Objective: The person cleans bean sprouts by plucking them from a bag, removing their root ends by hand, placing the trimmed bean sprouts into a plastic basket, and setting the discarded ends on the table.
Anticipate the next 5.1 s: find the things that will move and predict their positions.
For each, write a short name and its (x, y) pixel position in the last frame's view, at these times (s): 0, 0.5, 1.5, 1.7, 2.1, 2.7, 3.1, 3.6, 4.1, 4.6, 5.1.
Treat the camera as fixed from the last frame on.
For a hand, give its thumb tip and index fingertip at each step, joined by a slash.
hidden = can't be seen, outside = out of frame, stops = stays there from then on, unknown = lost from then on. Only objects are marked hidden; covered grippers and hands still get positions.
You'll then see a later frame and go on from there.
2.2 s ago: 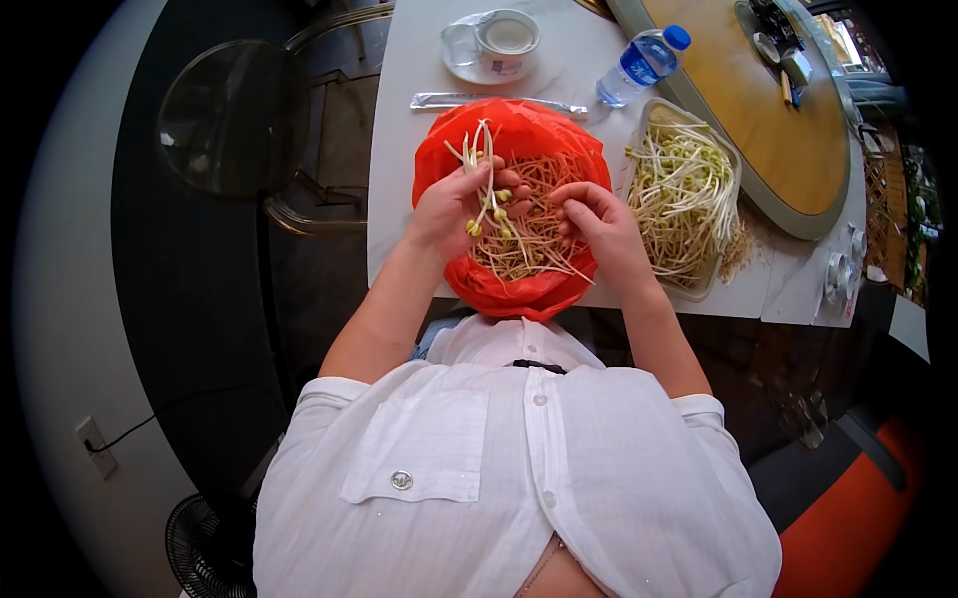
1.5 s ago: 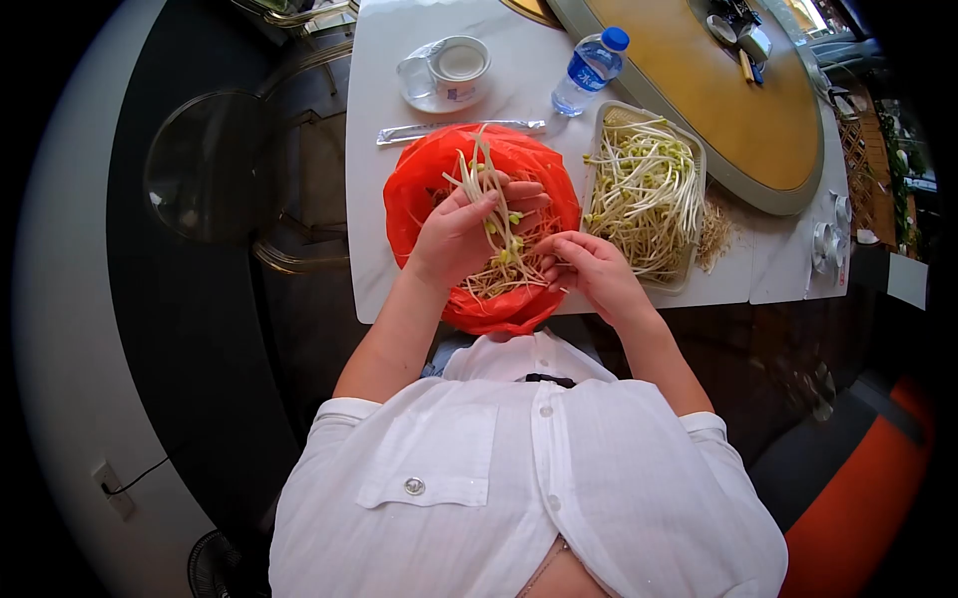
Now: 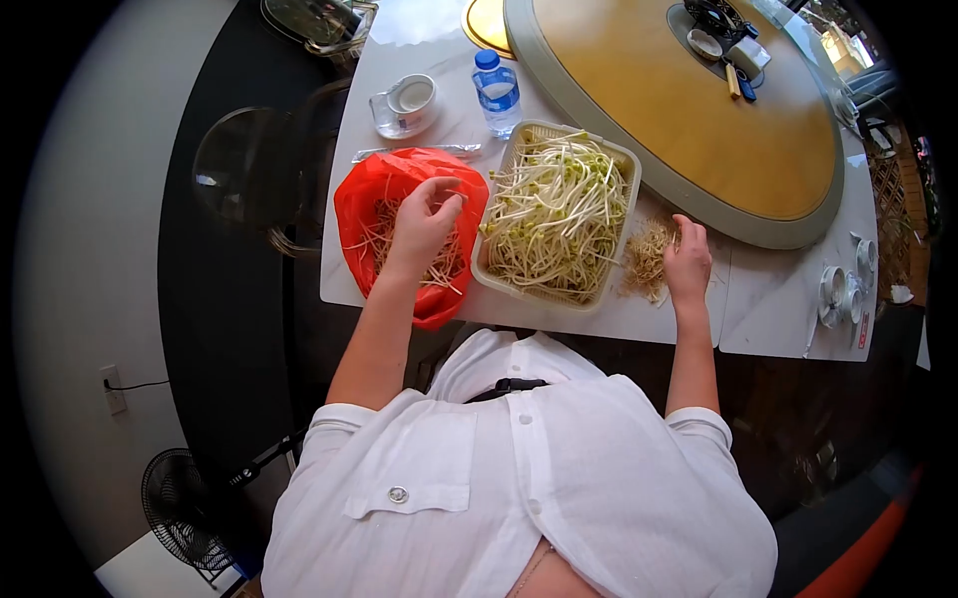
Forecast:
small bunch of bean sprouts: hidden hidden (346, 203) (342, 209) (339, 215) (337, 214) (344, 217) (344, 211) (410, 192) (551, 171) hidden
left hand: (457, 201)/(457, 185) (373, 230)/(370, 232) (342, 199)/(357, 198) (339, 202)/(354, 198) (343, 214)/(352, 209) (332, 210)/(344, 204) (336, 210)/(350, 204) (334, 206)/(350, 196) (400, 181)/(420, 173) (552, 187)/(541, 182) (492, 181)/(486, 175)
right hand: (675, 246)/(680, 225) (431, 264)/(425, 252) (403, 233)/(402, 225) (391, 216)/(387, 205) (364, 247)/(359, 235) (382, 218)/(382, 213) (386, 223)/(389, 216) (405, 207)/(399, 220) (486, 224)/(484, 227) (669, 253)/(673, 242) (669, 244)/(673, 230)

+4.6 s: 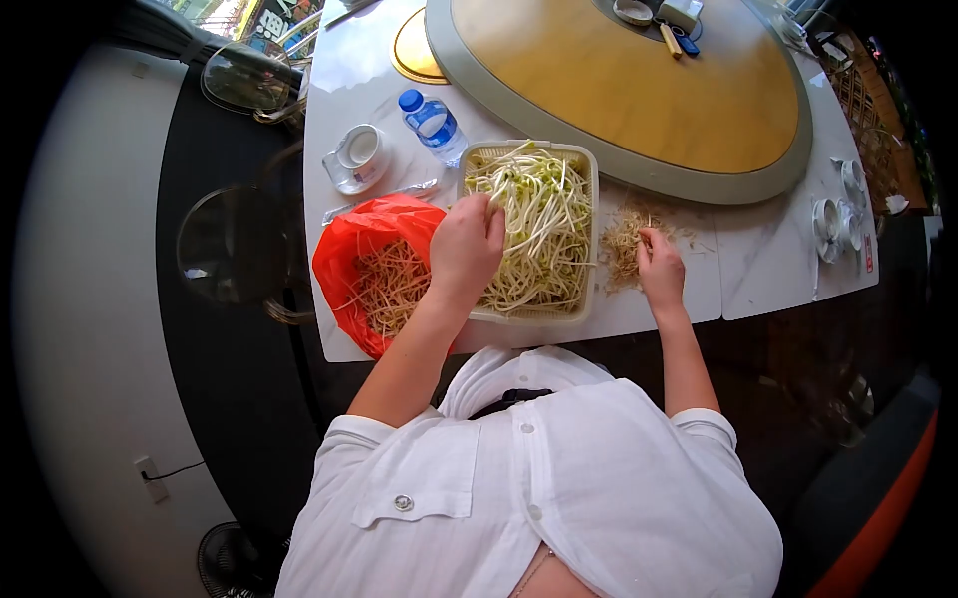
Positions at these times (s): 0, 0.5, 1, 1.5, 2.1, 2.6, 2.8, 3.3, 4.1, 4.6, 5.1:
small bunch of bean sprouts: hidden hidden hidden (336, 284) (340, 293) (318, 288) (322, 286) (374, 248) (451, 208) hidden hidden
left hand: (501, 215)/(489, 213) (441, 226)/(435, 221) (354, 302)/(340, 301) (335, 295)/(330, 300) (339, 299)/(345, 300) (321, 291)/(331, 292) (319, 287)/(329, 287) (367, 255)/(378, 256) (444, 218)/(447, 203) (446, 240)/(448, 232) (391, 312)/(389, 313)
right hand: (644, 241)/(644, 229) (642, 231)/(643, 216) (618, 235)/(623, 200) (399, 250)/(388, 229) (342, 268)/(326, 253) (349, 287)/(341, 273) (344, 318)/(343, 318) (416, 304)/(408, 307) (646, 260)/(653, 257) (607, 291)/(615, 284) (432, 334)/(437, 327)

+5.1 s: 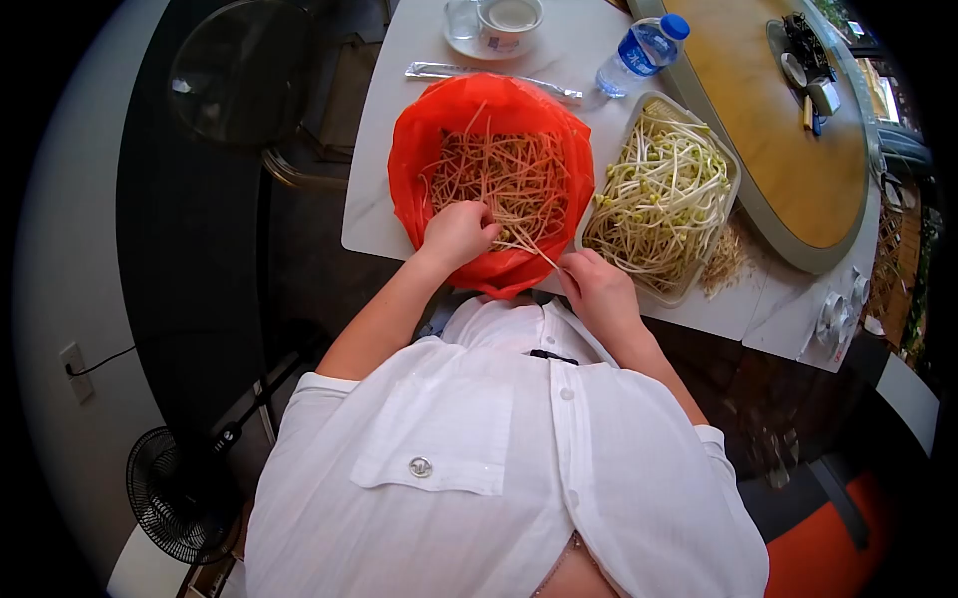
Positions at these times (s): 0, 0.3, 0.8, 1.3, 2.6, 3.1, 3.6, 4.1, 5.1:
small bunch of bean sprouts: (518, 239) (496, 224) (521, 174) (535, 186) (494, 192) (472, 185) (486, 174) (555, 214) (714, 188)
left hand: (495, 221)/(485, 220) (464, 222)/(456, 221) (475, 239)/(471, 246) (514, 194)/(543, 190) (496, 206)/(514, 214) (483, 177)/(502, 181) (501, 178)/(520, 181) (549, 238)/(552, 246) (710, 208)/(698, 203)
right hand: (564, 273)/(572, 267) (519, 225)/(525, 218) (532, 184)/(531, 183) (531, 206)/(524, 213) (516, 210)/(520, 200) (529, 217)/(517, 217) (525, 217)/(518, 229) (596, 213)/(584, 190) (739, 289)/(747, 278)

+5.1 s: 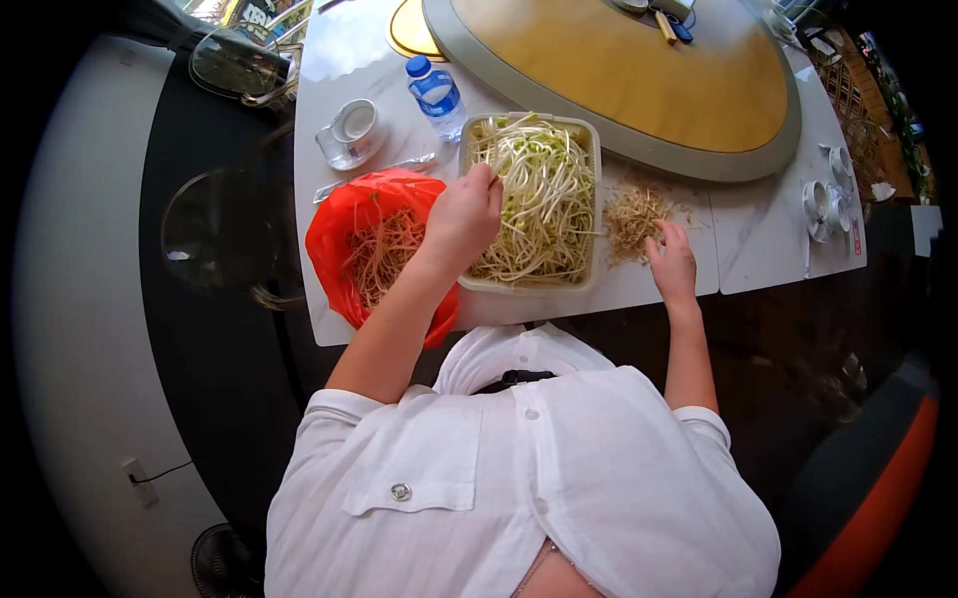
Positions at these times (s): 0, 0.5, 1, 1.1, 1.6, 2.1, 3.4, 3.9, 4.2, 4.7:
small bunch of bean sprouts: hidden hidden hidden hidden (333, 229) (320, 242) (326, 245) (333, 252) (346, 258) (360, 265)
left hand: (499, 186)/(493, 189) (521, 204)/(491, 174) (356, 254)/(350, 258) (373, 239)/(361, 243) (334, 241)/(340, 241) (315, 241)/(326, 236) (320, 242)/(329, 235) (335, 257)/(343, 257) (349, 271)/(356, 269) (361, 276)/(366, 274)
right hand: (649, 239)/(656, 222) (660, 215)/(662, 202) (576, 292)/(586, 270) (518, 307)/(526, 284) (420, 276)/(421, 256) (353, 248)/(361, 238) (385, 290)/(374, 295) (374, 253)/(369, 250) (352, 256)/(351, 244) (353, 246)/(356, 243)

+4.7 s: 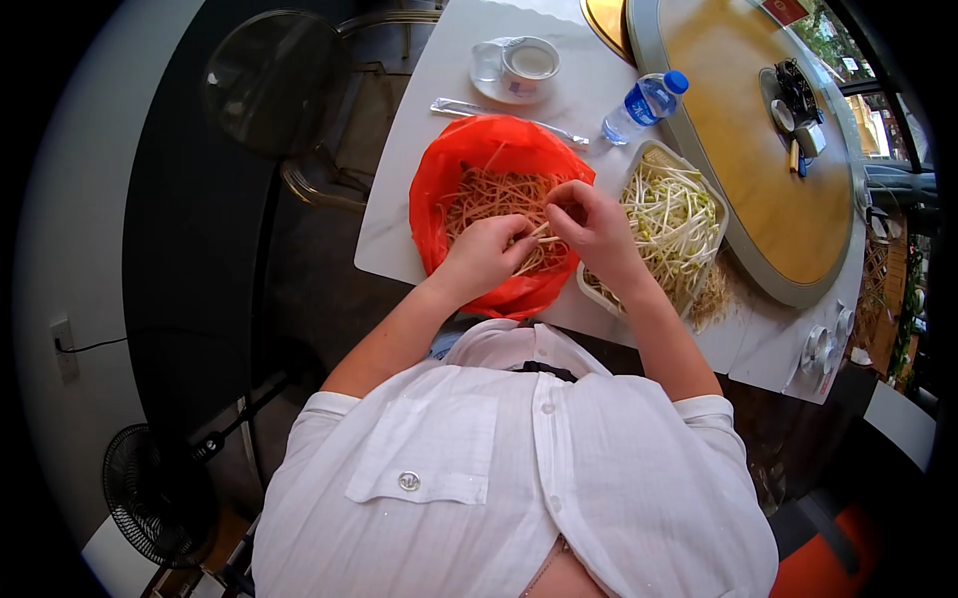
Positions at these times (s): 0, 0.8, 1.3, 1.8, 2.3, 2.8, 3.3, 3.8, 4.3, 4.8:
small bunch of bean sprouts: (539, 230) (683, 236) (707, 243) hidden hidden hidden hidden hidden hidden hidden
single bean sprout: hidden hidden hidden hidden hidden hidden (475, 158) (500, 238) hidden hidden
left hand: (532, 241)/(530, 239) (678, 246)/(673, 253) (721, 233)/(718, 241) (712, 242)/(704, 232) (659, 252)/(662, 233) (480, 215)/(480, 211) (476, 168)/(475, 170) (494, 233)/(499, 239) (596, 286)/(600, 285) (496, 276)/(501, 268)
right hand: (553, 210)/(552, 206) (737, 255)/(740, 257) (719, 304)/(725, 290) (725, 277)/(737, 263) (740, 276)/(743, 267) (635, 316)/(643, 305) (536, 252)/(542, 249) (610, 298)/(615, 296) (644, 312)/(635, 299) (579, 271)/(577, 254)

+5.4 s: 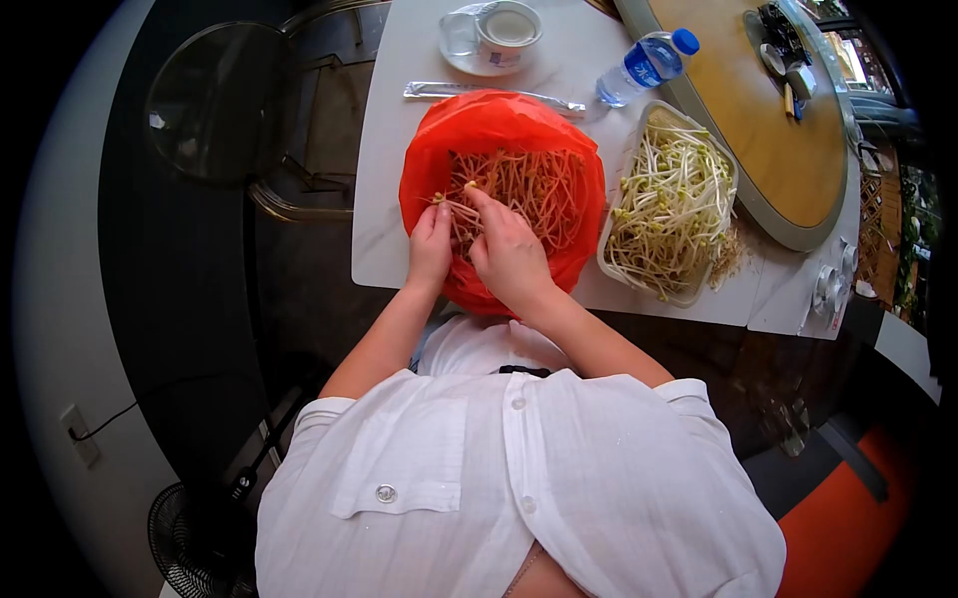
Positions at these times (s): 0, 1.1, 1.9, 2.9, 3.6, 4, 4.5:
small bunch of bean sprouts: (461, 208) (445, 190) (477, 206) (490, 217) (504, 225) (519, 253) (478, 229)
left hand: (442, 204)/(455, 203) (422, 185)/(439, 181) (461, 190)/(476, 184) (485, 219)/(499, 224) (505, 235)/(513, 237) (517, 262)/(520, 267) (476, 218)/(496, 205)
right hand: (488, 232)/(483, 191) (516, 203)/(509, 190) (495, 250)/(486, 245) (507, 230)/(506, 219) (516, 226)/(515, 216) (533, 260)/(536, 252) (744, 236)/(748, 224)

